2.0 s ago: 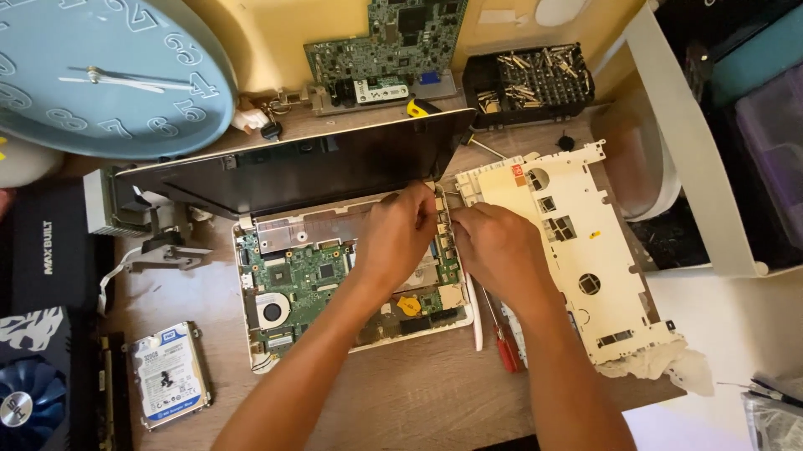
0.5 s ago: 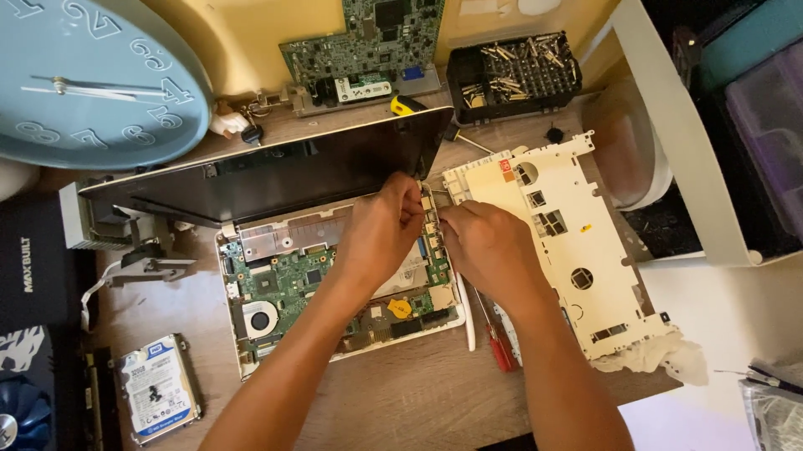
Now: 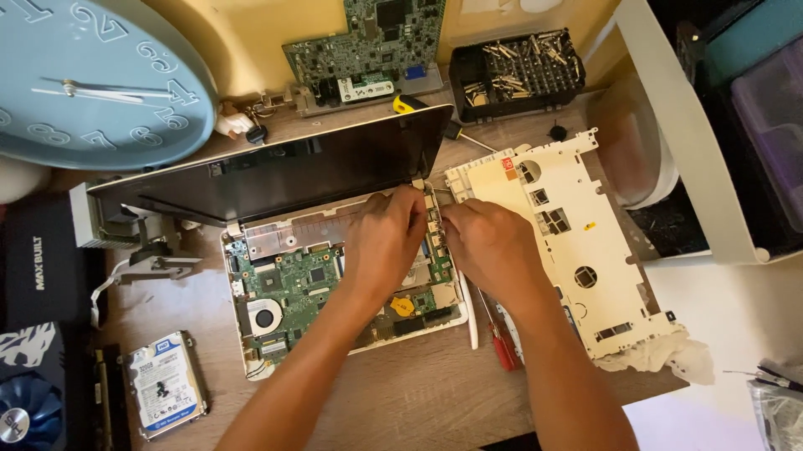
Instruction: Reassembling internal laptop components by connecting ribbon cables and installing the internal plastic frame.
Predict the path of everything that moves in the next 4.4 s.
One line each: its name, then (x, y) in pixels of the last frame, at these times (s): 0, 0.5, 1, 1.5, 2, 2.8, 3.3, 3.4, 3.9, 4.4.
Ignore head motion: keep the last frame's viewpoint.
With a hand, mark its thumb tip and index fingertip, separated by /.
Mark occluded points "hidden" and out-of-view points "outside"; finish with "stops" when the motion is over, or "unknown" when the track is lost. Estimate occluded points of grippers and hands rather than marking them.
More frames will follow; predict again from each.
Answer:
left hand: (414, 218)/(416, 215) (417, 221)/(416, 218) (421, 222)/(420, 221) (417, 224)/(422, 208) (416, 223)/(422, 201) (416, 219)/(420, 208) (415, 220)/(425, 204) (417, 222)/(425, 208) (418, 220)/(425, 201) (417, 220)/(424, 201)

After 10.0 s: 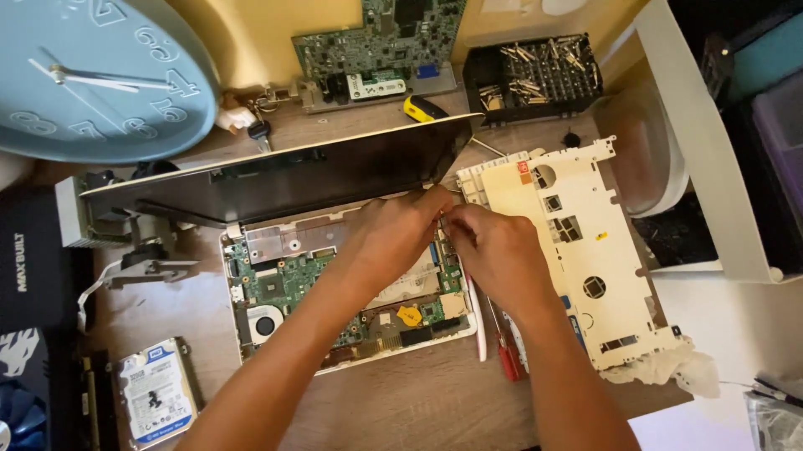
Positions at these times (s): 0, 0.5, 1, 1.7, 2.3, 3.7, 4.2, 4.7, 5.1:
left hand: (426, 224)/(441, 210) (423, 223)/(448, 212) (423, 223)/(432, 213) (424, 227)/(431, 217) (430, 222)/(436, 220) (430, 227)/(430, 227) (428, 224)/(423, 236) (426, 225)/(423, 239) (428, 225)/(431, 230)

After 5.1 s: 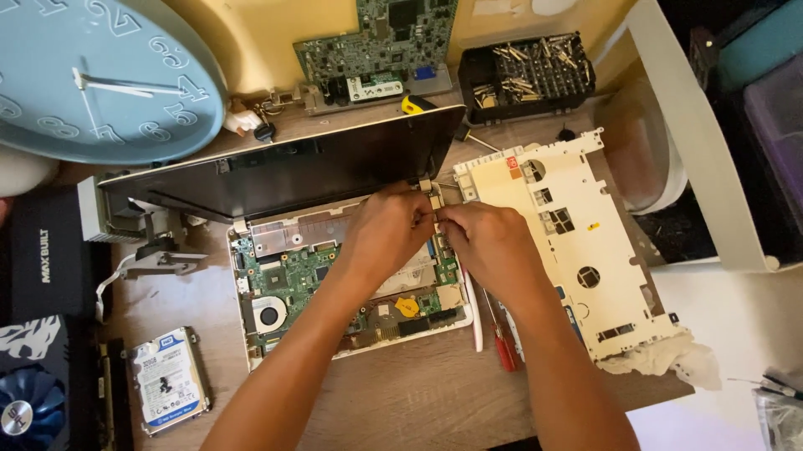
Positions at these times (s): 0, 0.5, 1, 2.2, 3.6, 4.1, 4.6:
left hand: (424, 217)/(426, 223) (427, 215)/(427, 222) (425, 219)/(427, 226) (241, 359)/(237, 351) (226, 272)/(229, 269) (224, 282)/(228, 272) (227, 280)/(231, 272)
right hand: (451, 226)/(437, 215) (449, 226)/(435, 216) (451, 228)/(440, 218) (431, 219)/(432, 209) (445, 227)/(420, 220) (459, 300)/(454, 273) (465, 292)/(452, 273)

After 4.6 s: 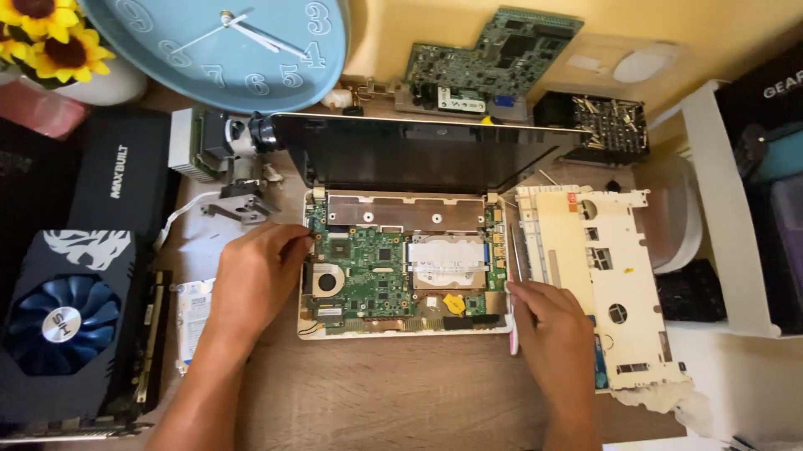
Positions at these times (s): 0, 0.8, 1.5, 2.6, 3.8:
left hand: (303, 241)/(307, 234) (304, 243)/(307, 240) (379, 269)/(374, 234) (400, 292)/(418, 252) (395, 353)/(400, 330)
right hand: (518, 302)/(508, 283) (375, 365)/(381, 296) (490, 293)/(504, 251) (488, 284)/(480, 254) (565, 326)/(590, 291)

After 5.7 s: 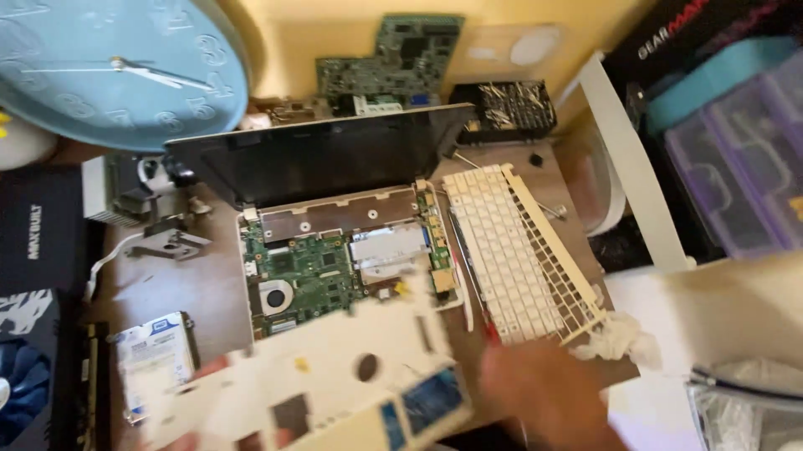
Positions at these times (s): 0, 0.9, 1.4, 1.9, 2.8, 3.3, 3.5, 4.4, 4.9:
cream plastic laptop frame: hidden hidden (356, 356) (359, 356) (371, 352) (374, 355) (362, 351) (363, 357) (368, 370)
pink and white toothbrush: (463, 291) (491, 252) (456, 391) (437, 421) (437, 416) outside (410, 410) (406, 369) (408, 397)
right hand: (492, 361)/(500, 386) (517, 298)/(511, 268) (496, 431)/(466, 383) outside/(450, 423) (477, 442)/(450, 409) outside/(432, 447) (422, 435)/(407, 408) (418, 400)/(410, 364) (455, 395)/(440, 360)

